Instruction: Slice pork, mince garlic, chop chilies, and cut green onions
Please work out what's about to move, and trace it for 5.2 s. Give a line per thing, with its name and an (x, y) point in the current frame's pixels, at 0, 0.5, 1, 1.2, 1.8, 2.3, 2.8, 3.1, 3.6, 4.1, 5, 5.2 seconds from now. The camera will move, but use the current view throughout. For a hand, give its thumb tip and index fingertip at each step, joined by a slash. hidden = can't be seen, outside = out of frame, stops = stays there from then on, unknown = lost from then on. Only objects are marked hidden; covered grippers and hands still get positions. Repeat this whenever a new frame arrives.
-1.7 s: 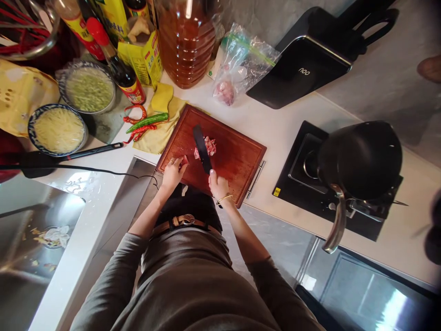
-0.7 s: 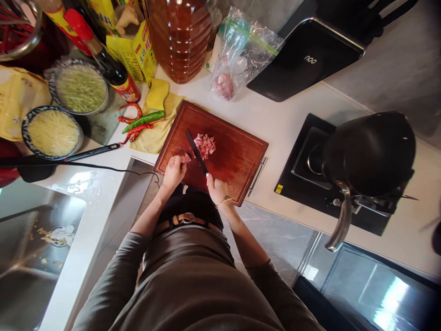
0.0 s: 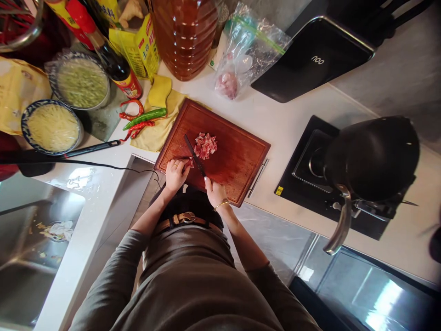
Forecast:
right hand: (205, 178)/(204, 186) (206, 181)/(209, 188) (203, 176)/(206, 184) (206, 175)/(206, 181) (203, 173)/(207, 182) (208, 174)/(210, 185) (198, 171)/(201, 178) (207, 168)/(208, 178) (209, 173)/(215, 180) (202, 169)/(208, 175) (211, 168)/(218, 178) (203, 165)/(209, 172)

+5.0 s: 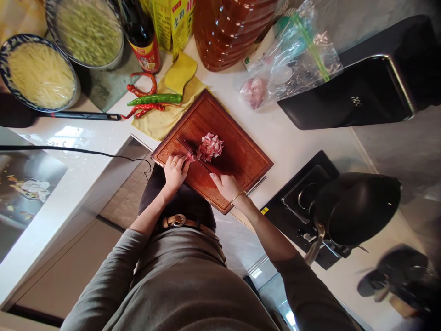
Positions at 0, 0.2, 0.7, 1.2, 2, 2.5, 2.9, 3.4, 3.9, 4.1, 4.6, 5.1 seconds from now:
cleaver with black handle: (195, 157) (193, 155) (197, 143) (194, 152) (193, 154) (190, 150) (195, 150) (192, 151) (199, 148) (193, 150) (191, 149) (196, 146)
right hand: (210, 174)/(214, 184) (203, 168)/(206, 175) (208, 163)/(202, 175) (202, 175)/(200, 186) (201, 177)/(200, 186) (196, 172)/(197, 179) (203, 172)/(199, 182) (199, 175)/(197, 182) (204, 170)/(198, 179) (200, 174)/(197, 180) (194, 171)/(195, 179) (201, 171)/(196, 180)

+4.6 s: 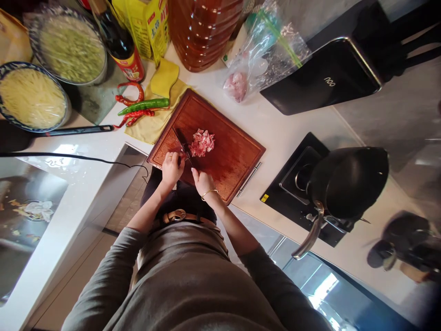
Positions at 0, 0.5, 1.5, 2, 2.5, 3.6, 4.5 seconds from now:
cleaver with black handle: (185, 149) (190, 146) (196, 153) (189, 153) (200, 157) (185, 162) (182, 153)
right hand: (191, 170)/(194, 177) (198, 169)/(195, 178) (205, 171)/(202, 180) (196, 175)/(196, 180) (211, 174)/(209, 184) (197, 181)/(202, 185) (193, 171)/(198, 175)

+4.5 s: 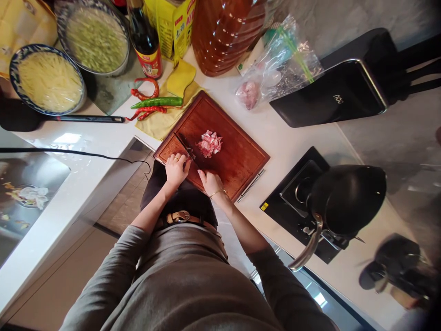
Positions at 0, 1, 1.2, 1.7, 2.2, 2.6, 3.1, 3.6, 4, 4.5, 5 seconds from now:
cleaver with black handle: (188, 152) (193, 158) (188, 160) (198, 146) (218, 142) (189, 158) (188, 158) (196, 151) (191, 154) (195, 150) (197, 150)
right hand: (198, 170)/(201, 175) (202, 179)/(206, 186) (198, 179)/(206, 184) (209, 159)/(205, 174) (227, 158)/(216, 173) (200, 178)/(206, 183) (200, 175)/(205, 182) (209, 166)/(206, 180) (201, 174)/(203, 181) (206, 163)/(203, 178) (207, 169)/(205, 177)

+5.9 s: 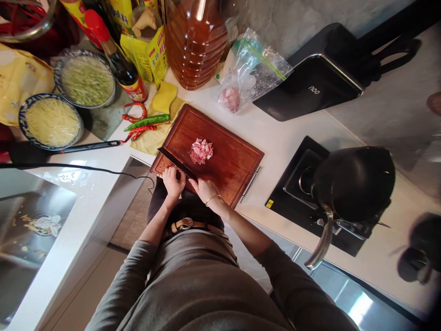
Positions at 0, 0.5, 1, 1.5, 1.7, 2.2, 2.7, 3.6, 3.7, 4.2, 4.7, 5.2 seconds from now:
cleaver with black handle: (178, 165) (185, 162) (181, 163) (181, 159) (185, 165) (199, 154) (195, 168) (184, 166) (183, 164) (189, 159) (185, 166) (186, 159)
right hand: (190, 180)/(197, 185) (197, 177)/(200, 183) (193, 178)/(198, 187) (189, 177)/(189, 182) (193, 182)/(194, 191) (211, 161)/(211, 176) (208, 180)/(210, 193) (195, 183)/(197, 193) (192, 182)/(196, 192) (199, 176)/(200, 191) (195, 184)/(195, 191) (199, 168)/(200, 184)

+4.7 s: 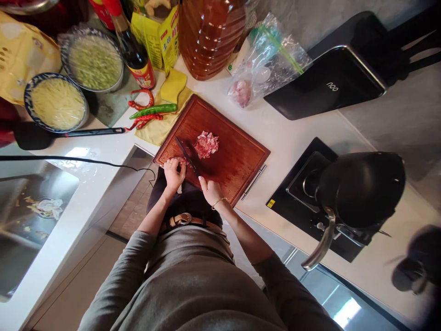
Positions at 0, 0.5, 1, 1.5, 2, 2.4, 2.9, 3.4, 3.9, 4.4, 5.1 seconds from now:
cleaver with black handle: (189, 158) (191, 151) (208, 144) (190, 153) (186, 157) (185, 156) (198, 147) (194, 148) (186, 158) (182, 156) (198, 146)
right hand: (198, 176)/(197, 185) (203, 161)/(202, 178) (221, 152)/(216, 168) (200, 173)/(200, 184) (197, 177)/(198, 183) (193, 174)/(195, 182) (211, 155)/(209, 171) (206, 165)/(205, 180) (196, 176)/(199, 183) (192, 174)/(195, 182) (210, 154)/(208, 170)

